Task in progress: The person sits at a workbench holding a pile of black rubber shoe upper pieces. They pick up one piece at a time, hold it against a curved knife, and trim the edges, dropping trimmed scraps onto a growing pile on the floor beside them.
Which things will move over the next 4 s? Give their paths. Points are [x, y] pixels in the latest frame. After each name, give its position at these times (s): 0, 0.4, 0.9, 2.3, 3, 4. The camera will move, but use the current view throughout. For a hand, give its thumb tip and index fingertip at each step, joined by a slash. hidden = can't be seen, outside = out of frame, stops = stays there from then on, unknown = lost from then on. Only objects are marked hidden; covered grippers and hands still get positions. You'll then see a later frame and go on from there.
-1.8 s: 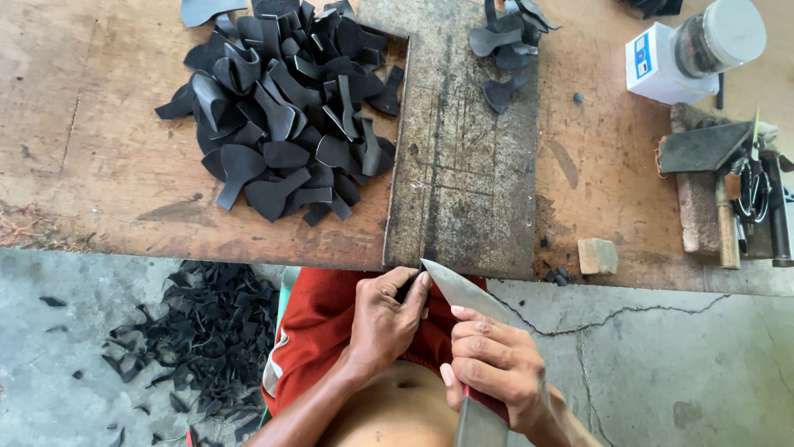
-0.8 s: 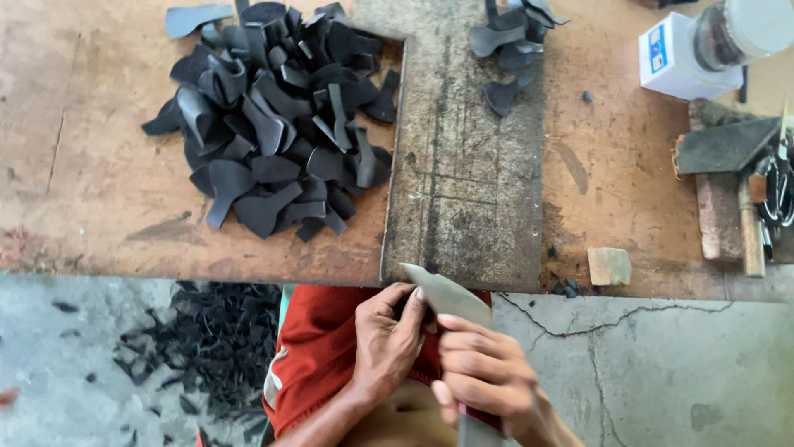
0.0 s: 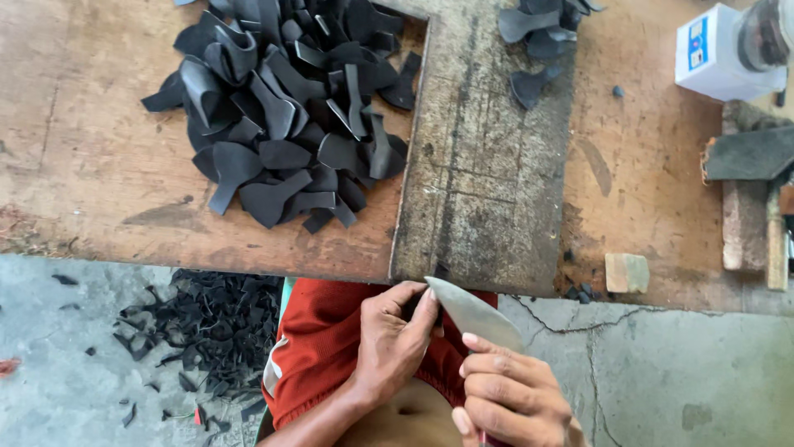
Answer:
curved steel knife: [479, 324] [481, 316] [462, 308] [481, 318] [486, 328] [446, 299]
left hand: [436, 292]/[445, 300] [436, 287]/[447, 302] [432, 296]/[432, 306] [433, 297]/[442, 306] [439, 295]/[448, 310] [435, 310]/[439, 313]
right hand: [456, 398]/[472, 403] [453, 388]/[466, 395] [424, 392]/[447, 386] [453, 384]/[469, 394] [447, 417]/[476, 412] [409, 391]/[422, 377]

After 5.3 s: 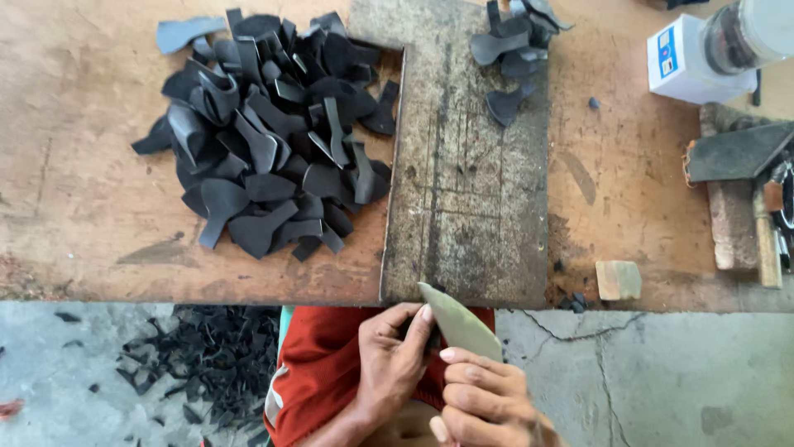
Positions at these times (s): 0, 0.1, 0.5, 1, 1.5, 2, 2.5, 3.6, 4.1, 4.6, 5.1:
curved steel knife: [468, 334] [466, 333] [422, 302] [464, 328] [506, 272] [540, 295] [615, 324] [476, 337] [476, 340] [443, 320] [473, 336]
black rubber shoe piece: [423, 322] [422, 324] [420, 324] [419, 323] [434, 333] [474, 332] [518, 332] [415, 307] [418, 306] [409, 320] [417, 309]
left hand: [429, 312]/[440, 314] [431, 310]/[442, 313] [422, 342]/[425, 337] [431, 315]/[442, 319] [433, 319]/[446, 331] [432, 300]/[430, 291] [515, 342]/[517, 331] [422, 303]/[437, 324] [429, 304]/[427, 330] [421, 323]/[420, 327] [427, 305]/[426, 338]
right hand: [427, 405]/[449, 414] [427, 406]/[446, 412] [383, 407]/[390, 381] [427, 403]/[446, 406] [483, 321]/[490, 326] [506, 358]/[519, 360] [599, 399]/[608, 393] [443, 411]/[463, 415] [441, 418]/[462, 417] [410, 408]/[436, 403] [446, 414]/[465, 417]

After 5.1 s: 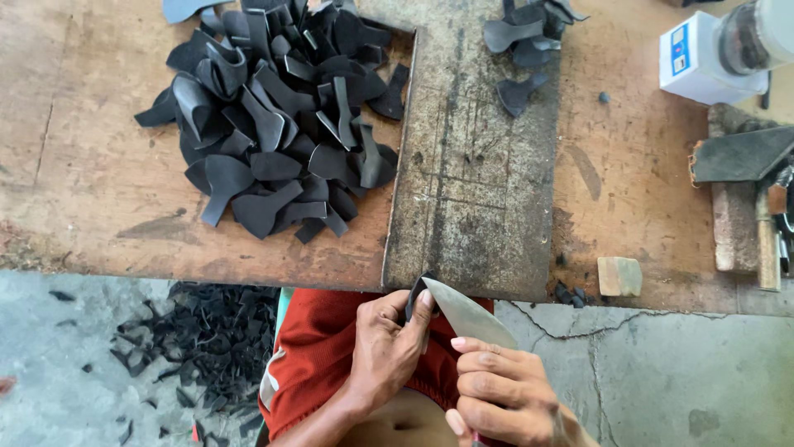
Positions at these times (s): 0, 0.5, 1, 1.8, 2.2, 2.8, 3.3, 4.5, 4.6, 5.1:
curved steel knife: [474, 325] [429, 297] [456, 311] [503, 304] [487, 327] [467, 298] [478, 330] [473, 323] [465, 318] [450, 308]
black rubber shoe piece: [417, 297] [403, 310] [407, 310] [419, 294] [417, 294] [434, 325] [414, 299] [422, 291] [422, 293] [413, 303]
left hand: [427, 294]/[425, 326] [427, 318]/[433, 314] [421, 307]/[422, 332] [426, 292]/[435, 320] [412, 298]/[420, 324] [426, 336]/[432, 350] [414, 305]/[421, 315] [435, 294]/[439, 322] [433, 297]/[434, 324] [428, 299]/[440, 316]
right hand: [444, 401]/[463, 404] [399, 390]/[421, 377] [426, 391]/[443, 390] [471, 364]/[486, 371] [454, 402]/[477, 405] [427, 385]/[453, 377] [435, 416]/[464, 414] [438, 396]/[455, 399] [438, 396]/[455, 397] [421, 389]/[441, 390]

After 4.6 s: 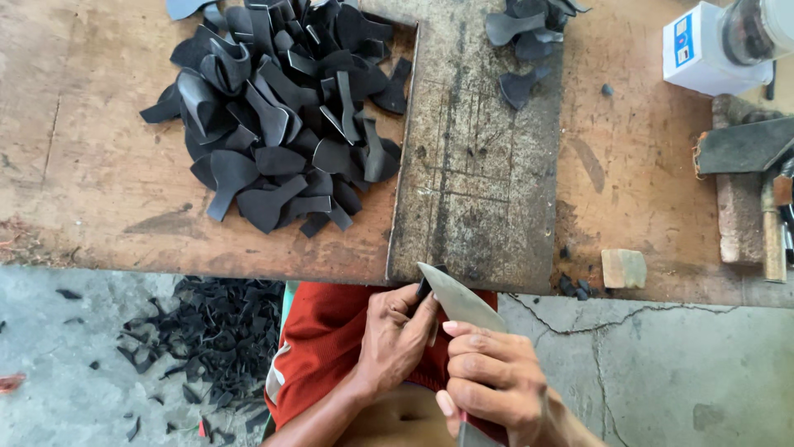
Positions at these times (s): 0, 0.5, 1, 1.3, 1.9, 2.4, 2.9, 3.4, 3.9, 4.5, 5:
curved steel knife: [469, 310] [454, 301] [441, 293] [479, 313] [506, 286] [485, 327] [471, 312] [439, 295] [461, 306] [464, 307] [522, 265]
black rubber shoe piece: [426, 287] [417, 297] [422, 292] [424, 290] [437, 296] [433, 292] [424, 292] [419, 296] [414, 300] [415, 303] [427, 300]
left hand: [437, 290]/[438, 318] [432, 293]/[444, 309] [440, 313]/[446, 313] [437, 294]/[445, 318] [442, 296]/[449, 324] [435, 288]/[450, 309] [437, 290]/[434, 319] [432, 312]/[439, 309] [430, 296]/[430, 321] stops
right hand: [443, 388]/[460, 388] [426, 381]/[446, 381] [400, 383]/[426, 367] [448, 386]/[467, 387] [477, 386]/[503, 377] [451, 404]/[472, 405] [439, 393]/[459, 392] [407, 397]/[424, 375] [432, 393]/[449, 383] [437, 394]/[454, 385] [491, 323]/[503, 327]

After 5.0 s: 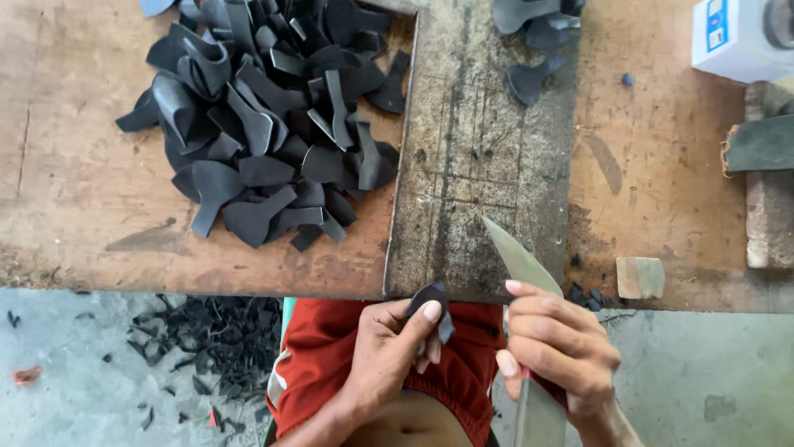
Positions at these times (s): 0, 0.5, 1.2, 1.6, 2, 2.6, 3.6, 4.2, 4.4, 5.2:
curved steel knife: [531, 276] [546, 280] [557, 299] [657, 334] [581, 332] [641, 328] [605, 290] [705, 313] [638, 301] [482, 325]
black rubber shoe piece: [431, 305] [462, 303] [518, 75] stops
black rubber shoe piece: [370, 156] [370, 156] [370, 156] [370, 156] [370, 156] [370, 156] [370, 159] [589, 344] [496, 310] [422, 298]
left hand: [432, 308]/[440, 338] [467, 308]/[467, 316] [476, 234]/[460, 167] [581, 407]/[593, 380] [563, 332]/[581, 296] [514, 214]/[507, 153] [367, 164]/[371, 141] [607, 344]/[607, 334] [483, 307]/[488, 300] [421, 318]/[404, 302]
right hand: [497, 338]/[510, 343] [519, 339]/[526, 343] [523, 359]/[540, 366] [626, 400]/[621, 373] [525, 388]/[544, 388] [600, 396]/[592, 402] [559, 347]/[568, 353] [673, 394]/[688, 397] [600, 392]/[622, 392] [435, 402]/[459, 408]

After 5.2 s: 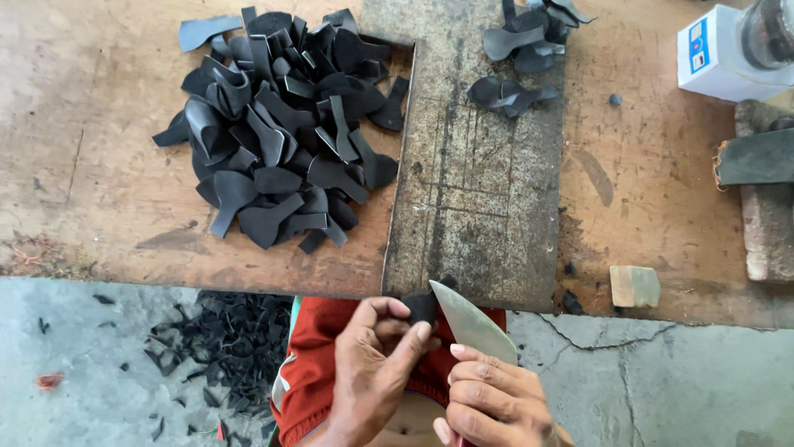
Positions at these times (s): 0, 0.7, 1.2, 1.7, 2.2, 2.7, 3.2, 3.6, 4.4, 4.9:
curved steel knife: [478, 330] [480, 329] [481, 331] [491, 340] [487, 342] [457, 318] [482, 334] [438, 307] [443, 313] [484, 337]
black rubber shoe piece: [423, 307] [429, 302] [432, 306] [435, 309] [435, 317] [424, 325] [431, 316] [411, 329] [425, 323] [433, 320]
left hand: [422, 326]/[406, 311] [433, 312]/[434, 317] [440, 300]/[451, 319] [446, 301]/[453, 324] [449, 307]/[450, 333] [441, 323]/[450, 330] [446, 315]/[452, 332] [437, 332]/[446, 336] [439, 337]/[444, 343] [443, 317]/[448, 339]
right hand: [430, 404]/[454, 411] [439, 401]/[456, 409] [442, 401]/[460, 410] [458, 409]/[474, 420] [452, 414]/[471, 425] [418, 412]/[441, 403] [446, 413]/[465, 416] [402, 405]/[422, 391] [405, 408]/[426, 392] [442, 412]/[464, 420]

